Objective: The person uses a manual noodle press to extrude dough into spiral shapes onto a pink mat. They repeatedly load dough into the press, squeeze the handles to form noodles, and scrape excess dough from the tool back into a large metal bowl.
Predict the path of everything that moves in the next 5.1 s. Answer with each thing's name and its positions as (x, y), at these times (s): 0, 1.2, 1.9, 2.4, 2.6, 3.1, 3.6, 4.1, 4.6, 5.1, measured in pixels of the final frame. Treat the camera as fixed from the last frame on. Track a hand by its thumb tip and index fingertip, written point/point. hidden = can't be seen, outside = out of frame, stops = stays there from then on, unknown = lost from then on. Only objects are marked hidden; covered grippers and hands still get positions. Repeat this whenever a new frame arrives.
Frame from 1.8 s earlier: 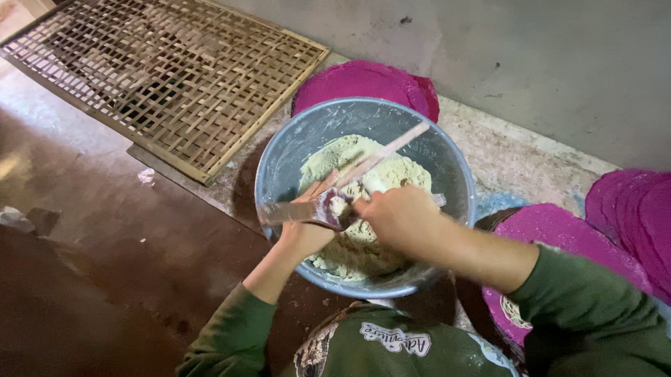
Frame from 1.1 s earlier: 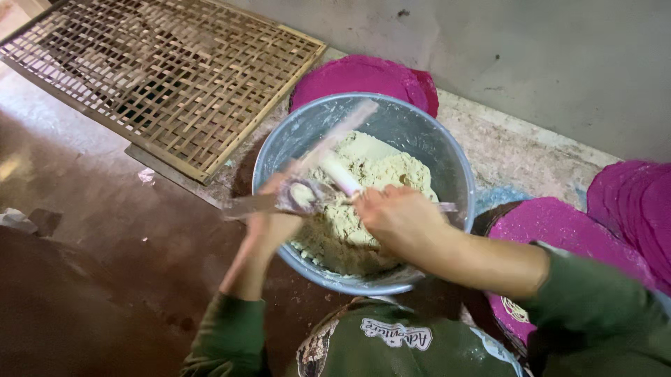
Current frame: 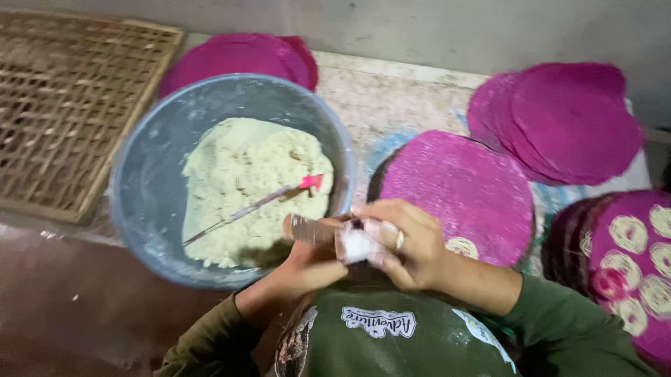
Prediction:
wooden hand noodle press: (351, 241) (513, 239) (458, 228) (460, 223) (473, 221) (467, 214) (485, 210) (462, 177) (446, 181) (449, 171)
left hand: (371, 262)/(377, 237) (410, 214)/(387, 184) (387, 167)/(399, 169) (385, 159)/(399, 163) (390, 160)/(400, 167) (406, 190)/(425, 206) (418, 216)/(423, 214) (384, 137)/(409, 130) (371, 143)/(390, 143) (375, 134)/(395, 133)
right hand: (364, 251)/(356, 222) (554, 270)/(495, 273) (486, 254)/(483, 289) (484, 244)/(486, 279) (500, 243)/(508, 277) (498, 231)/(485, 243) (515, 232)/(492, 245) (494, 186)/(480, 223) (471, 191)/(479, 221) (475, 182)/(480, 203)

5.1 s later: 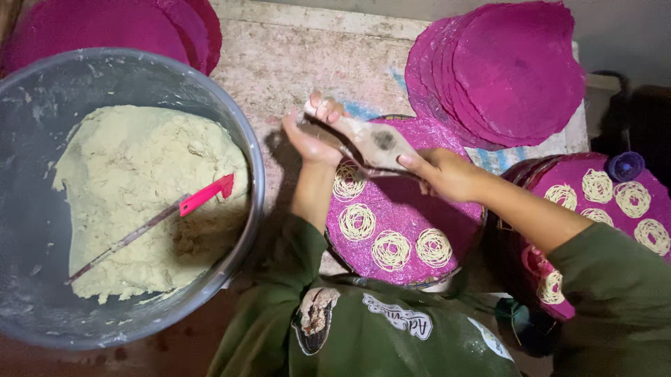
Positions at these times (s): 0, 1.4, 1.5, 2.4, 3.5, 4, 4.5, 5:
wooden hand noodle press: (377, 147) (411, 192) (414, 196) (430, 180) (459, 200) (467, 198) (480, 190) (520, 174)
left hand: (289, 108)/(313, 105) (324, 125)/(345, 148) (328, 130)/(348, 152) (381, 139)/(404, 153) (393, 127)/(410, 151) (398, 128)/(415, 148) (441, 142)/(462, 157) (426, 206)/(436, 167)
right hand: (404, 159)/(413, 177) (439, 207)/(441, 223) (439, 210)/(448, 236) (458, 198)/(463, 217) (491, 219)/(483, 218) (497, 217)/(488, 230) (510, 211)/(502, 220) (542, 206)/(513, 221)

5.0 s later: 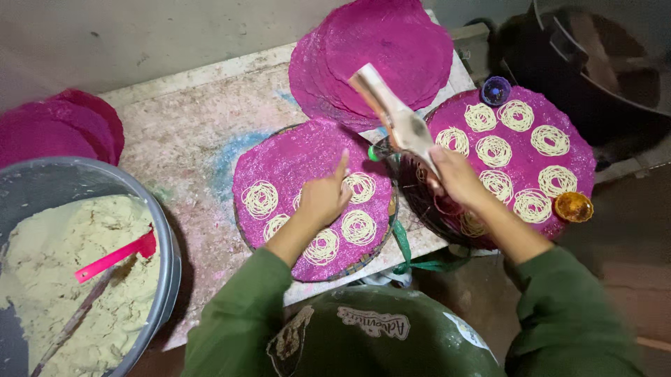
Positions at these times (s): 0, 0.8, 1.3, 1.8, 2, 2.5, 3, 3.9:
wooden hand noodle press: (407, 128) (367, 200) (347, 200) (2, 181) outside (1, 208) outside (87, 281)
left hand: (347, 188)/(342, 151) (368, 265)/(361, 229) (333, 314)/(314, 204) outside outside (21, 248)/(45, 237) outside (90, 322)/(109, 307)
right hand: (433, 146)/(425, 170) (398, 222)/(393, 274) (381, 212)/(358, 262) (50, 179)/(84, 165) outside/(11, 174) (21, 207)/(57, 179) (23, 323)/outside (71, 220)/(11, 213)

